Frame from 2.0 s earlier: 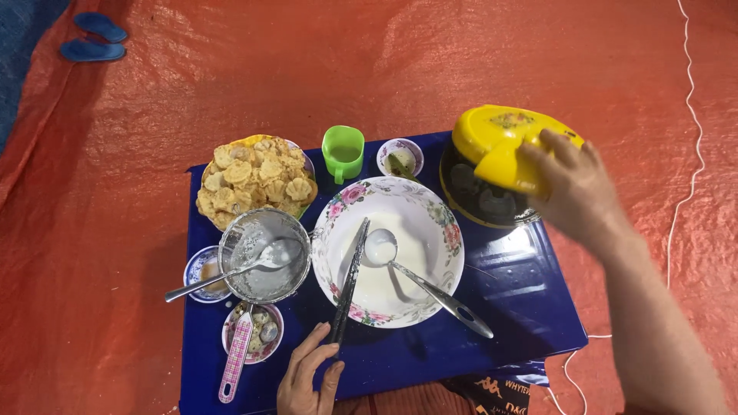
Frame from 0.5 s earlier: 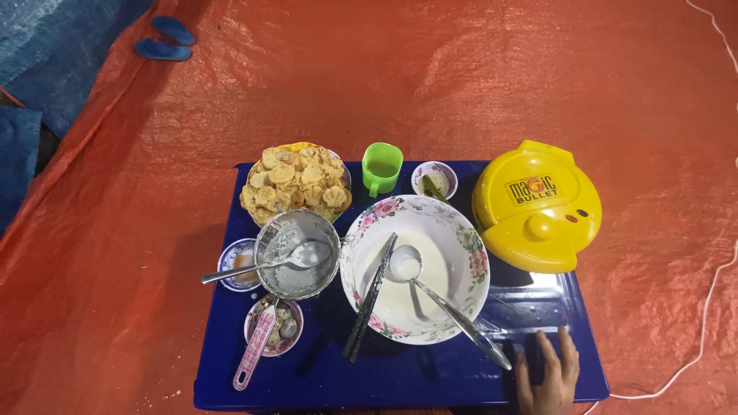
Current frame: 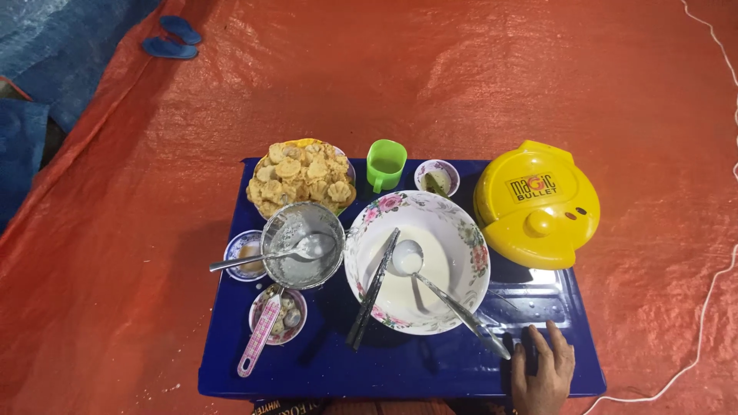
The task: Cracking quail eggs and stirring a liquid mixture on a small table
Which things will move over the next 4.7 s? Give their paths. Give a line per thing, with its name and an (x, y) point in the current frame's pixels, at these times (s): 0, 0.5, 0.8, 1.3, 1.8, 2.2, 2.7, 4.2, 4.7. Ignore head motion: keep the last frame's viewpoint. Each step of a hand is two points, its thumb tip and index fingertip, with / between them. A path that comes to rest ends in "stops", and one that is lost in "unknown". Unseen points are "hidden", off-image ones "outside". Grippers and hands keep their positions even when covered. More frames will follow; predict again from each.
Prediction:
black chopsticks: (374, 288) (374, 288) (374, 294) (364, 314) (355, 334) (366, 299) (355, 312) (375, 303) (332, 322)
metal ladle: (444, 297) (444, 297) (447, 296) (465, 270) (435, 255) (453, 249) (443, 286) (460, 270) (434, 265)
right hand: (520, 345)/(533, 331) (484, 374)/(507, 333) (488, 333)/(503, 306) (481, 292)/(472, 280) (459, 283)/(446, 278) (474, 293)/(460, 285) (484, 270)/(477, 267) (474, 313)/(462, 303) (480, 266)/(474, 261)

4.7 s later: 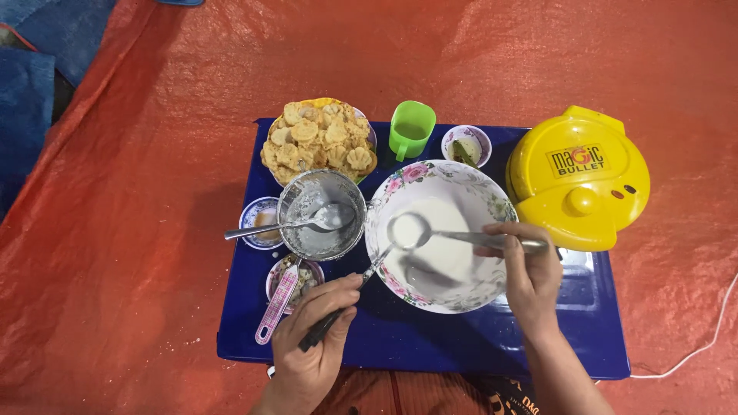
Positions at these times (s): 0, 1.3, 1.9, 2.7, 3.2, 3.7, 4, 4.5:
black chopsticks: (352, 293) (376, 270) (360, 282) (369, 272) (368, 270) (375, 276) (356, 279) (406, 270)
metal ladle: (459, 236) (484, 232) (472, 233) (471, 257) (470, 238) (480, 266) (488, 232) (510, 241)
left hand: (354, 307)/(357, 293) (382, 288)/(385, 279) (362, 303)/(367, 293) (366, 295)/(371, 285) (366, 291)/(371, 282) (376, 297)/(381, 287) (353, 302)/(359, 292) (400, 302)/(405, 293)
right hand: (512, 240)/(505, 234) (499, 273)/(490, 266) (523, 242)/(516, 235) (506, 291)/(493, 287) (508, 259)/(493, 258) (524, 257)/(517, 254) (544, 240)/(530, 233) (572, 324)/(575, 314)

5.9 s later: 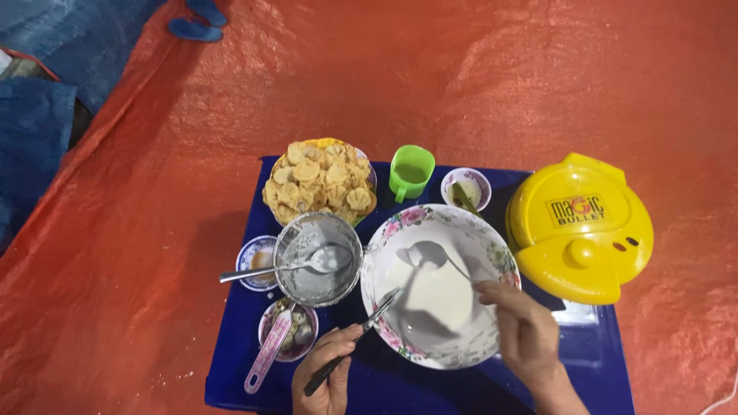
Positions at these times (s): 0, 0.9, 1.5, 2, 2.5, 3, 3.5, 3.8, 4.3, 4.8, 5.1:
black chopsticks: (357, 337) (348, 321) (368, 316) (357, 326) (380, 316) (394, 353) (398, 342) (423, 315) stops
metal ladle: (459, 272) (481, 264) (478, 270) (494, 276) (483, 278) (493, 282) stops
metal spoon: (287, 267) (287, 267) (287, 267) (287, 267) (287, 267) (287, 267) (287, 267) (287, 267) (287, 267) (282, 258) (285, 250)
left hand: (344, 358)/(353, 349) (332, 346)/(336, 339) (359, 337)/(364, 334) (344, 331)/(350, 329) (364, 324)/(374, 318) (387, 367)/(394, 358) (372, 381)/(373, 365) (362, 381)/(360, 364) (275, 376)/(259, 347) (227, 351)/(224, 314) (217, 328)/(224, 286)
right hand: (502, 305)/(482, 295) (525, 286)/(512, 272) (525, 297)/(503, 282) (547, 295)/(533, 279) (546, 294)/(530, 282) (564, 284)/(556, 272) (565, 271)/(573, 256) (557, 268)/(565, 256) (543, 269)/(551, 253) (539, 268)/(547, 254) (535, 267)/(543, 254)

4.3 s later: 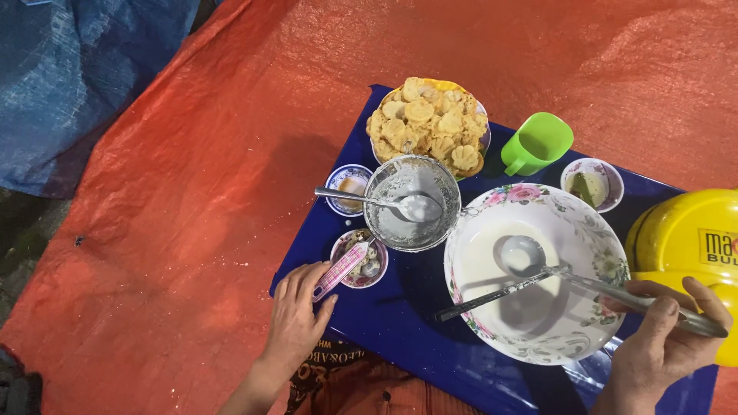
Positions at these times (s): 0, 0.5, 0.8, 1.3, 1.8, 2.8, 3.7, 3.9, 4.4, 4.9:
metal strainer with pink handle: (404, 212) (397, 205) (401, 202) (397, 206) (401, 197) stops
metal spoon: (378, 202) (376, 190) (384, 182) stops
speckled quail egg: hidden hidden hidden hidden hidden (353, 272) (467, 244) hidden hidden hidden
left hand: (335, 294)/(328, 264) (299, 257)/(305, 223) (296, 233)/(312, 198) (302, 243)/(311, 207) (355, 273)/(348, 247) (357, 282)/(346, 264) (460, 242)/(465, 228) (496, 227)/(512, 221) (541, 241)/(540, 237) (520, 240)/(532, 235)
right hand: (672, 298)/(689, 285) (666, 296)/(681, 284) (660, 292)/(676, 281) (656, 291)/(672, 281) (655, 290)/(671, 280) (653, 292)/(669, 281) (644, 304)/(667, 291) (645, 308)/(664, 292) (646, 306)/(662, 290) (659, 305)/(686, 287)

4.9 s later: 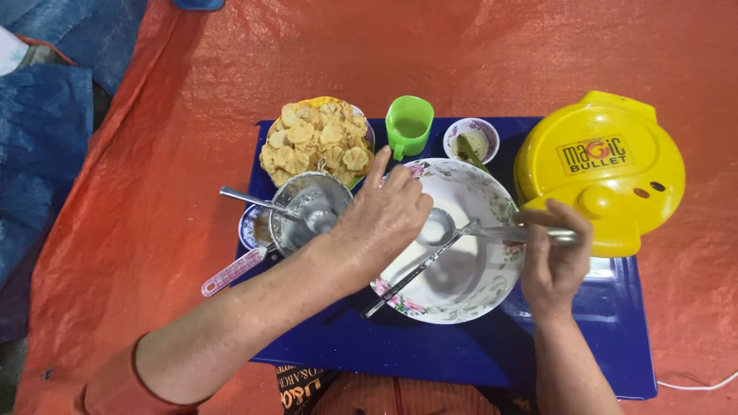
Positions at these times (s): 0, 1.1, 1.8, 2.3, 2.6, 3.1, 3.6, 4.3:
metal ladle: (494, 232) (509, 225) stops
speckled quail egg: hidden (410, 234) (404, 235) (399, 236) (392, 234) (392, 232) (408, 239) (407, 234)
left hand: (411, 215)/(416, 206) (408, 240)/(401, 221) (401, 245)/(396, 222) (399, 249)/(392, 226) (392, 247)/(394, 224) (396, 247)/(398, 221) (408, 253)/(415, 231) (405, 249)/(414, 222)
right hand: (538, 225)/(552, 201) (443, 368)/(441, 377) (296, 326)/(293, 327) (295, 342)/(299, 336) (306, 360)/(306, 338) (361, 370)/(356, 359) (417, 377)/(409, 368) (463, 357)/(458, 341)

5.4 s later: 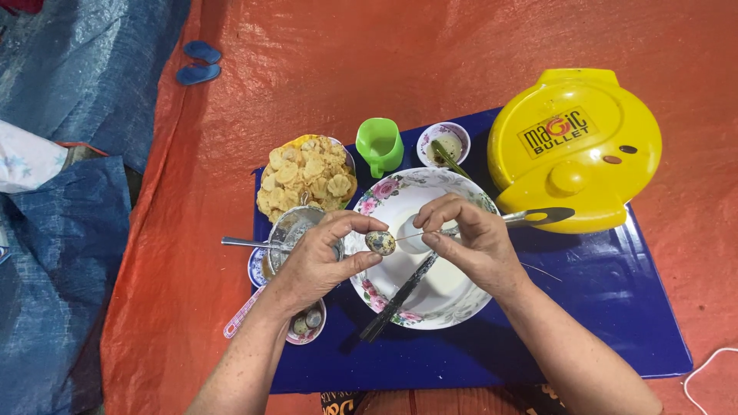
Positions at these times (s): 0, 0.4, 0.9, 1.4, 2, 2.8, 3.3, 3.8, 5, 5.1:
speckled quail egg: (381, 242) (380, 241) (381, 247) (385, 244) (376, 250) (370, 244) (369, 248) (368, 246) (361, 238) (361, 238)
thin toothpick: (412, 236) (409, 239) (407, 247) (411, 241) (397, 250) (394, 245) (393, 242) (393, 244) (393, 234) (393, 234)
left hand: (383, 256)/(382, 224) (383, 255)/(382, 224) (383, 262)/(389, 230) (387, 259)/(392, 231) (378, 265)/(382, 236) (372, 258)/(378, 233) (366, 259)/(378, 238) (367, 258)/(377, 235) (355, 241)/(370, 225) (354, 241)/(370, 224)
right hand: (423, 238)/(428, 232) (419, 244)/(424, 238) (415, 247)/(417, 244) (418, 245)/(419, 240) (402, 250)/(404, 247) (404, 247)/(407, 244) (407, 246)/(409, 243) (407, 248)/(409, 244) (417, 237)/(417, 234) (418, 236)/(418, 234)

